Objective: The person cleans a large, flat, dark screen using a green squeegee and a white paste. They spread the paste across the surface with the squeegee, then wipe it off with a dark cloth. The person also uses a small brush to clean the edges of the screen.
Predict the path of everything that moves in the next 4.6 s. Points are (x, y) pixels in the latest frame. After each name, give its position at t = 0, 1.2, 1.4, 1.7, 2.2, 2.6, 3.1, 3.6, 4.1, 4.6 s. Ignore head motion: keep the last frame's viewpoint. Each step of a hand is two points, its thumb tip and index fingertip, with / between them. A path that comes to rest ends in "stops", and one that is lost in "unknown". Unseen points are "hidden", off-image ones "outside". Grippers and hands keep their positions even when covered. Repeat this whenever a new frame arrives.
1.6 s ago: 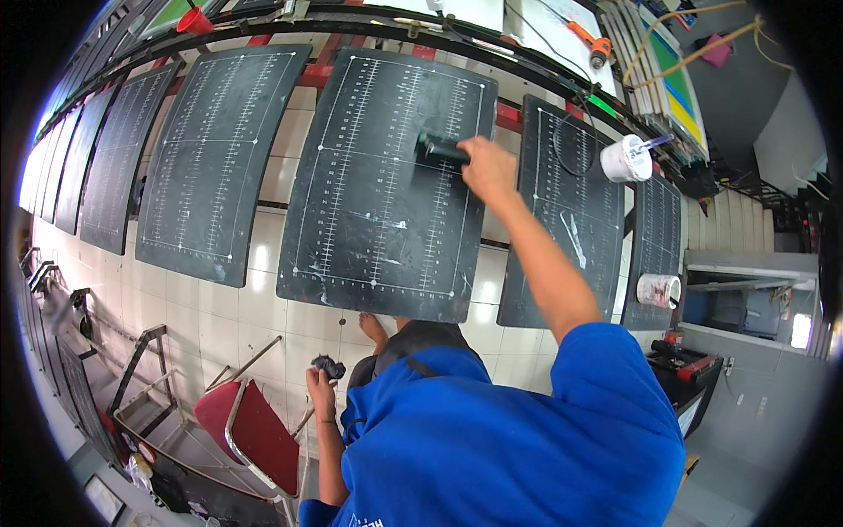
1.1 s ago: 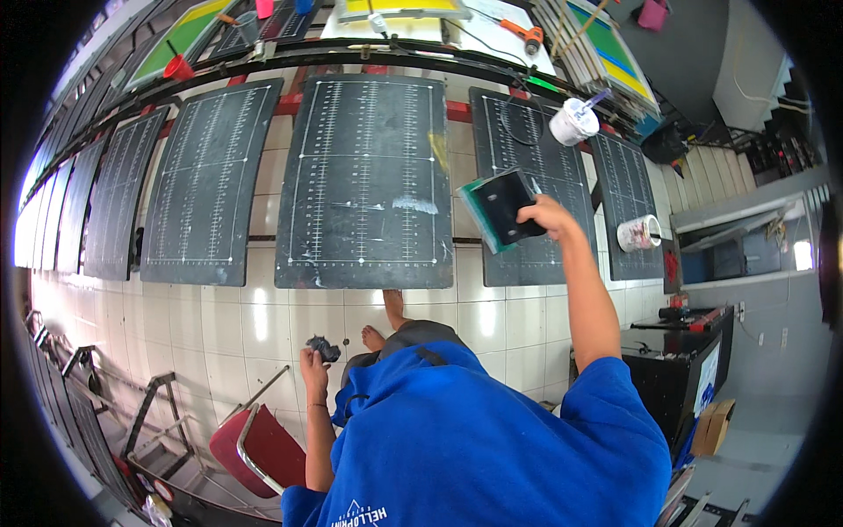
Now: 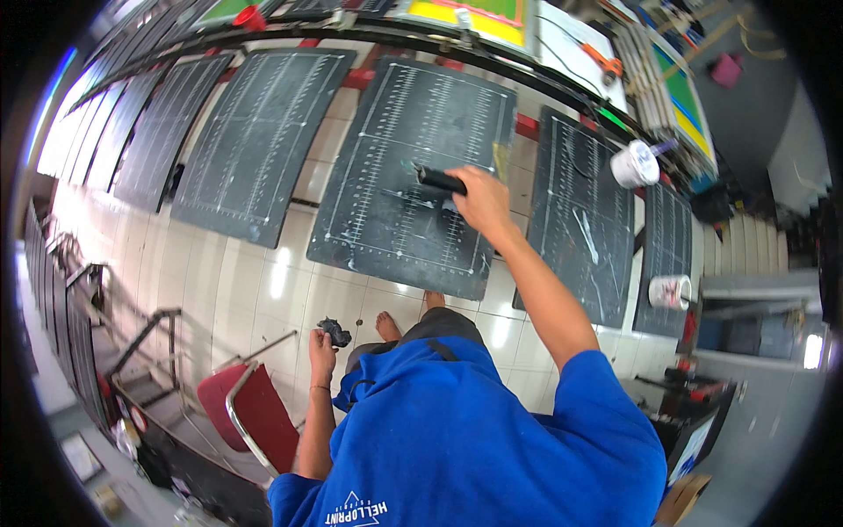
green squeegee with black handle: (437, 179) (397, 265) (456, 275) (424, 165) (463, 240) (471, 100) (459, 179) (415, 289) (559, 253) (529, 272)
dark crumpled cloth: (335, 332) (391, 376) (379, 356) (388, 344) (394, 364) (379, 348) (341, 322) (432, 316) stops
left hand: (327, 334)/(326, 334) (387, 382)/(387, 382) (374, 363)/(375, 362) (384, 351)/(383, 351) (388, 369)/(388, 370) (373, 353)/(374, 354) (334, 323)/(334, 322) (428, 307)/(431, 306) (419, 302)/(423, 302) (421, 303)/(425, 302)
right hand: (458, 195)/(451, 176) (421, 250)/(404, 256) (478, 261)/(461, 266) (453, 154)/(432, 150) (485, 228)/(467, 228) (494, 105)/(481, 93) (488, 191)/(474, 176) (435, 310)/(431, 288) (554, 286)/(563, 266) (542, 296)/(542, 277)

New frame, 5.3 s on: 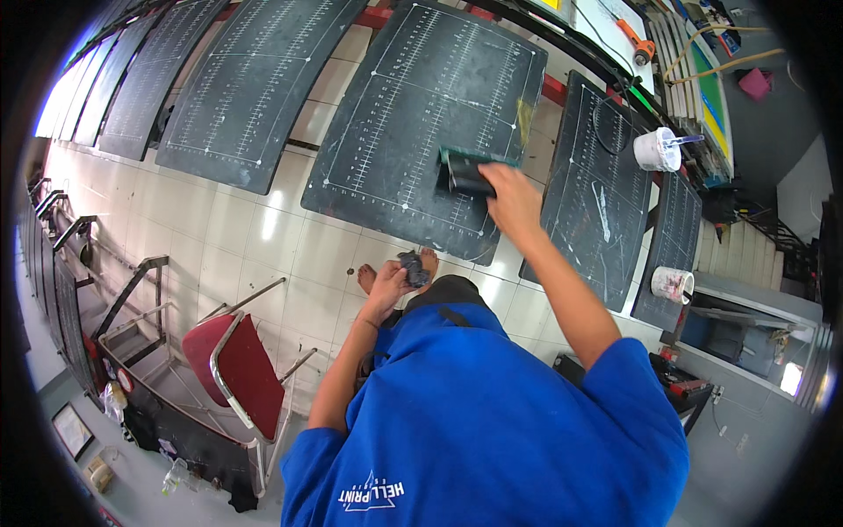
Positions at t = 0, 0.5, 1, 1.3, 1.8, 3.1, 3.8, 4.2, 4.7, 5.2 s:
green squeegee with black handle: (472, 174) (368, 244) (482, 202) (532, 218) (576, 219) (544, 183) (556, 231) (558, 265) (560, 304) (571, 289)
dark crumpled cloth: (412, 267) (361, 244) (308, 220) (304, 212) (443, 257) (310, 184) (393, 3) (448, 2) (561, 72) (535, 174)
left hand: (404, 267)/(406, 265) (430, 273)/(431, 267) (306, 224)/(305, 221) (314, 211)/(308, 212) (449, 258)/(443, 256) (304, 196)/(302, 191) (389, 20)/(387, 19) (439, 2)/(441, 1) (553, 68)/(557, 68) (535, 161)/(536, 161)
right hand: (492, 196)/(484, 168) (382, 274)/(388, 243) (487, 226)/(487, 205) (545, 240)/(542, 224) (587, 239)/(581, 222) (552, 206)/(557, 190) (556, 253)/(566, 243) (555, 286)/(565, 279) (553, 324)/(561, 317) (566, 312)/(574, 303)

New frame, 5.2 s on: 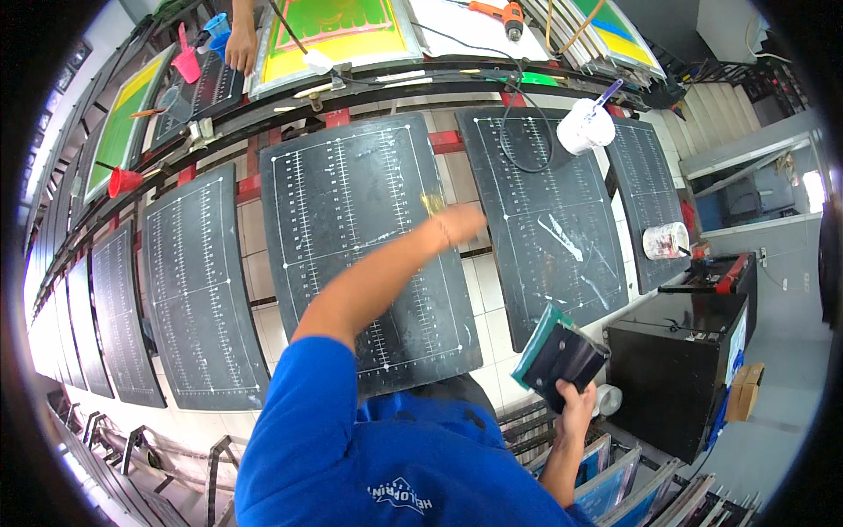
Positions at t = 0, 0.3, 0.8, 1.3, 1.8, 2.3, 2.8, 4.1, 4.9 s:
green squeegee with black handle: (560, 357) (540, 227) (395, 136) (444, 320) (353, 345) (378, 293) (400, 179) (439, 321) (445, 331)
dark crumpled cloth: (480, 258) (496, 351) (307, 462) (302, 427) (303, 426) (326, 459) (318, 436) stops
left hand: (475, 235)/(476, 231) (488, 344)/(492, 337) (306, 472)/(304, 469) (297, 430)/(297, 430) (298, 425)/(298, 426) (323, 458)/(322, 457) (315, 439)/(313, 439) stops
right hand: (562, 383)/(568, 366) (546, 252)/(546, 233) (418, 137)/(409, 126) (466, 336)/(461, 316) (376, 358)/(375, 338) (407, 307)/(396, 291) (419, 202)/(424, 185) (460, 344)/(454, 326) (460, 354)/(459, 335)

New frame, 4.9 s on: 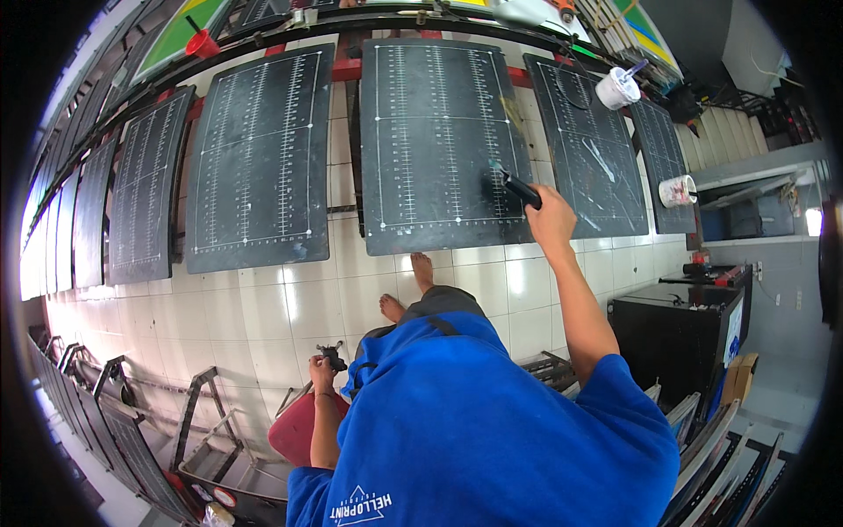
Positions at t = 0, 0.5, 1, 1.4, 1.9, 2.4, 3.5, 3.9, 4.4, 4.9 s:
green squeegee with black handle: (516, 187) (380, 252) (289, 238) (336, 251) (494, 218) (550, 211) (614, 210) (617, 215) (567, 149) (524, 201)
dark crumpled cloth: (332, 356) (328, 353) (276, 280) (327, 295) (343, 276) (364, 260) (543, 233) (524, 137) (541, 232) (439, 330)
left hand: (327, 357)/(324, 356) (322, 353)/(323, 353) (273, 285)/(273, 285) (323, 298)/(323, 298) (339, 279)/(337, 278) (362, 260)/(356, 259) (538, 256)/(539, 251) (517, 152)/(520, 150) (534, 247)/(534, 243) (442, 335)/(439, 333)
right hand: (527, 210)/(528, 192) (415, 264)/(401, 244) (321, 224)/(301, 220) (366, 236)/(341, 239) (517, 243)/(516, 227) (569, 238)/(571, 233) (622, 232)/(621, 223) (623, 235)/(623, 225) (581, 170)/(580, 150) (535, 207)/(528, 198)

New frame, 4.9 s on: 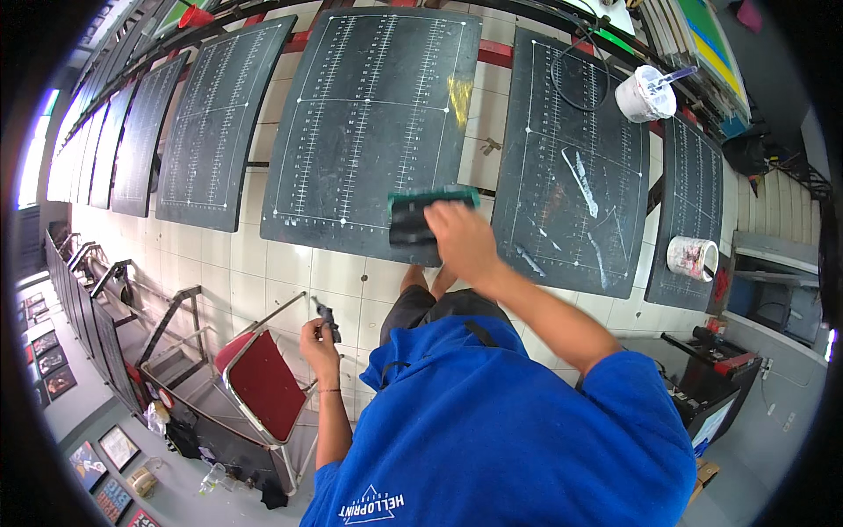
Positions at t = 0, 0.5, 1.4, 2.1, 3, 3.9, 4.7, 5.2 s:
green squeegee with black handle: (424, 217) (494, 234) (536, 236) (593, 269) (594, 245) (647, 258) (627, 185) (631, 183)
dark crumpled cloth: (325, 320) (306, 309) (338, 240) (488, 74) hidden (472, 167) (438, 246) (377, 310)
left hand: (326, 326)/(324, 323) (303, 311)/(301, 310) (348, 263)/(350, 255) (479, 91)/(480, 89) (504, 52)/(507, 50) (469, 170)/(464, 171) (427, 251)/(424, 252) (371, 320)/(368, 323)
right hand: (438, 228)/(432, 215) (517, 268)/(519, 246) (550, 266)/(553, 259) (591, 298)/(597, 287) (590, 271)/(597, 269) (651, 274)/(654, 266) (646, 183)/(651, 180) (570, 110)/(573, 104)

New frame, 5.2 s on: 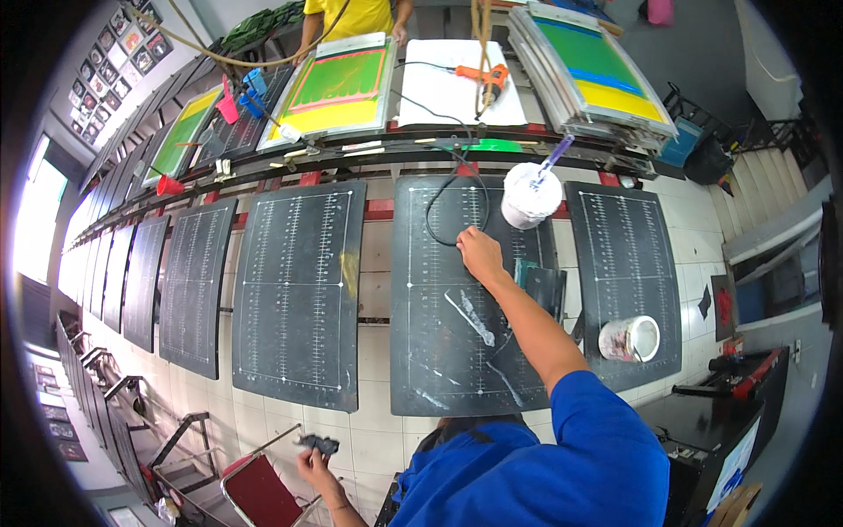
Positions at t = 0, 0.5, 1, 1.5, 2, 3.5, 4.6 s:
dark crumpled cloth: (320, 444) (350, 505) outside (385, 484) (425, 487) (375, 481) (334, 467)
looped black power cable: (457, 207) (398, 160) (381, 179) stops
left hand: (316, 451)/(314, 453) (352, 507)/(347, 504) outside (383, 488)/(382, 490) (422, 490)/(422, 491) (371, 480)/(367, 482) (332, 468)/(328, 469)
right hand: (456, 245)/(459, 237) (354, 163)/(361, 160) (344, 186)/(352, 187) (383, 262)/(382, 258) (433, 409)/(428, 400) (519, 231)/(564, 201) (519, 202)/(556, 181)

